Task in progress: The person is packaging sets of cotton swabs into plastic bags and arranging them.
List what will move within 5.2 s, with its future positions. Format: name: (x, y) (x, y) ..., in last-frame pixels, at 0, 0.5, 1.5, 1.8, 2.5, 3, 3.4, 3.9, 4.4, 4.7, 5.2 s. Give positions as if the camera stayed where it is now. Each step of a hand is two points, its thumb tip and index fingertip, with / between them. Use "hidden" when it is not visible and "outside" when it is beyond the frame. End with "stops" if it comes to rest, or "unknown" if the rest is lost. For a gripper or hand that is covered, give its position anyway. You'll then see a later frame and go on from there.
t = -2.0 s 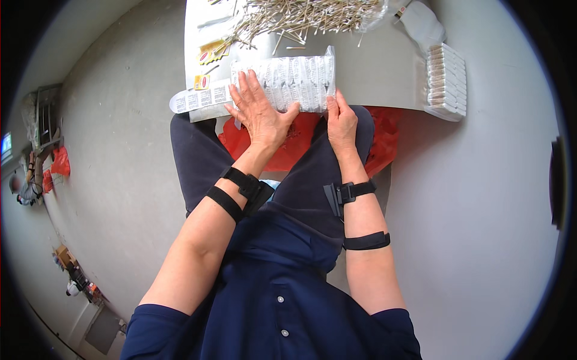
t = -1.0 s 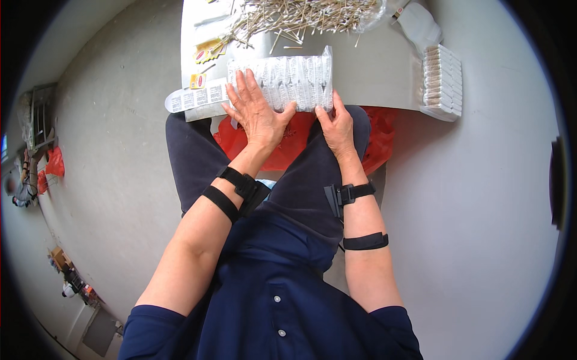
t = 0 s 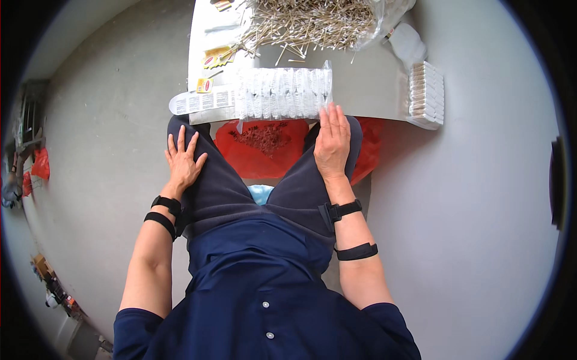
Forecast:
right hand: (324, 128)/(324, 110) (308, 130)/(301, 112) (284, 136)/(282, 121) (272, 128)/(265, 113) (287, 126)/(284, 114) (288, 119)/(287, 108) (288, 121)/(287, 109) (288, 121)/(285, 109) (285, 121)/(283, 108) (285, 122)/(283, 109) (340, 82)/(350, 83)

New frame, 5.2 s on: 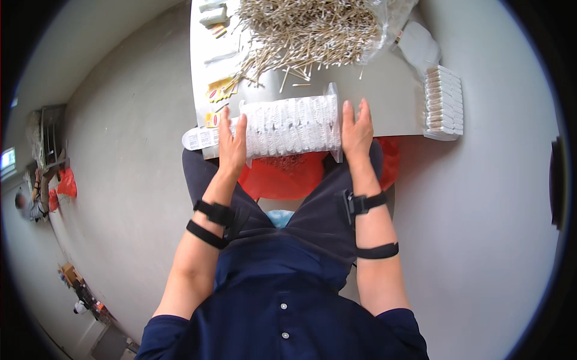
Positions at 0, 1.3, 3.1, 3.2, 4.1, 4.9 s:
clear plastic bag of cotton swab packets: (291, 127) (282, 150) (276, 118) stops
left hand: (242, 117)/(229, 107) (239, 107)/(250, 112) (250, 117)/(238, 93) (248, 117)/(236, 93) (262, 104)/(255, 94) (280, 138)/(269, 101)
right hand: (348, 103)/(361, 99) (318, 119)/(333, 118) (263, 121)/(266, 88) (262, 117)/(265, 86) (288, 98)/(281, 83) (264, 129)/(280, 93)

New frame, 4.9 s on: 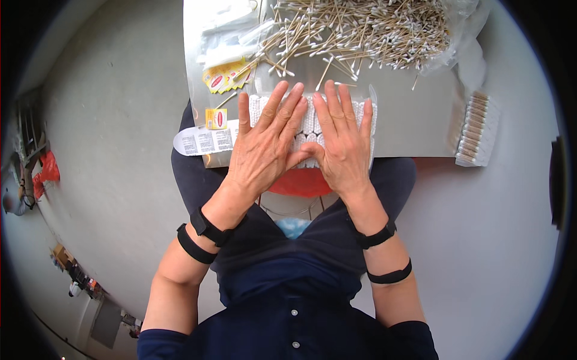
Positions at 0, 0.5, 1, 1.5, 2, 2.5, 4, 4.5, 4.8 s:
left hand: (313, 155)/(301, 101) (316, 154)/(300, 89) (287, 172)/(261, 109) (266, 171)/(251, 130) (258, 127)/(253, 102) (267, 135)/(253, 113) (275, 143)/(239, 96) (312, 182)/(311, 119) (327, 173)/(328, 110)
right hand: (297, 148)/(321, 95) (341, 156)/(374, 113) (367, 149)/(398, 112) (326, 170)/(355, 128) (383, 132)/(381, 113) (353, 148)/(377, 120) (323, 160)/(353, 124) (391, 156)/(415, 135) (346, 126)/(376, 96)

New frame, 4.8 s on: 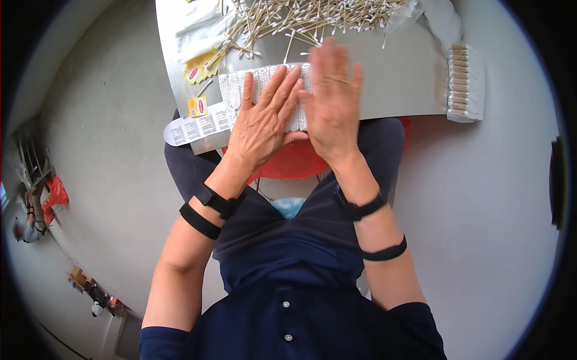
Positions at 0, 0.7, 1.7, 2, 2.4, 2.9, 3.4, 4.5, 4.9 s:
clear plastic bag of cotton swab packets: (279, 99) (283, 99) (284, 99) (286, 98) (287, 98) (286, 95) (282, 96) (293, 95) (289, 101)
left hand: (309, 141)/(298, 79) (275, 122)/(257, 74) (297, 145)/(289, 94) (311, 151)/(309, 97) (211, 105)/(213, 96) (226, 104)/(219, 90) (267, 108)/(224, 92) (234, 107)/(236, 90) (238, 100)/(238, 89)
right hand: (315, 88)/(337, 54) (310, 112)/(329, 77) (319, 119)/(342, 83) (320, 128)/(336, 99) (362, 88)/(360, 85) (364, 93)/(359, 85) (313, 108)/(338, 78) (352, 85)/(346, 72) (348, 89)/(349, 66)

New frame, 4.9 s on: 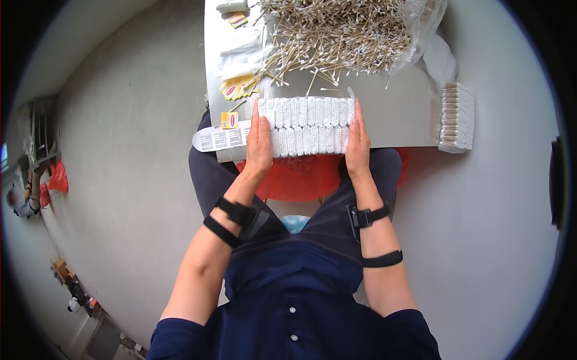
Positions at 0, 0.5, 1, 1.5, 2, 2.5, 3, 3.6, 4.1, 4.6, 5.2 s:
clear plastic bag of cotton swab packets: (306, 126) (305, 128) (306, 129) (305, 126) (303, 127) (307, 127) (303, 126) (307, 125) (304, 139) (304, 132) (302, 133)
left hand: (265, 119)/(263, 111) (292, 136)/(265, 100) (276, 137)/(256, 106) (300, 114)/(247, 97) (299, 116)/(243, 101) (317, 163)/(307, 115) (247, 111)/(239, 108) (257, 113)/(263, 112) (260, 132)/(251, 119) (258, 153)/(248, 136) (267, 133)/(250, 107)
right hand: (355, 119)/(357, 101) (321, 133)/(340, 101) (338, 130)/(356, 104) (334, 116)/(358, 102) (336, 116)/(359, 102) (356, 136)/(372, 122) (362, 111)/(359, 115) (374, 113)/(369, 116) (371, 128)/(365, 125) (350, 141)/(358, 117) (374, 135)/(363, 128)

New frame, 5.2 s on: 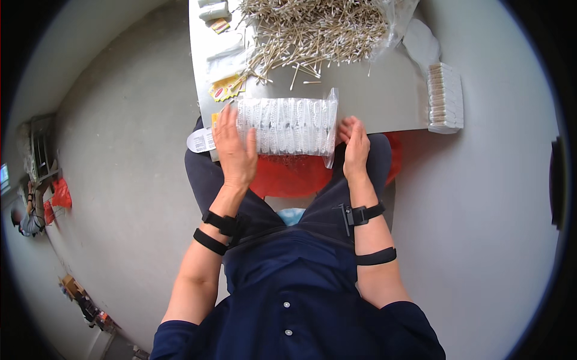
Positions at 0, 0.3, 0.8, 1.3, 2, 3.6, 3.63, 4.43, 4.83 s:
clear plastic bag of cotton swab packets: (287, 126) (281, 125) (278, 127) (310, 121) (333, 141) (469, 98) stops
left hand: (254, 129)/(235, 106) (333, 157)/(339, 120) (254, 123)/(227, 101) (227, 89)/(253, 82) (300, 110)/(295, 111) (458, 92)/(464, 72) (458, 93)/(463, 72) (453, 81)/(457, 58) (451, 89)/(461, 77)
right hand: (359, 122)/(349, 117) (329, 122)/(324, 123) (333, 116)/(344, 110) (381, 121)/(364, 116) (355, 157)/(376, 150) (451, 108)/(467, 104) (451, 108)/(467, 105) (450, 108)/(469, 105) (445, 92)/(465, 87)

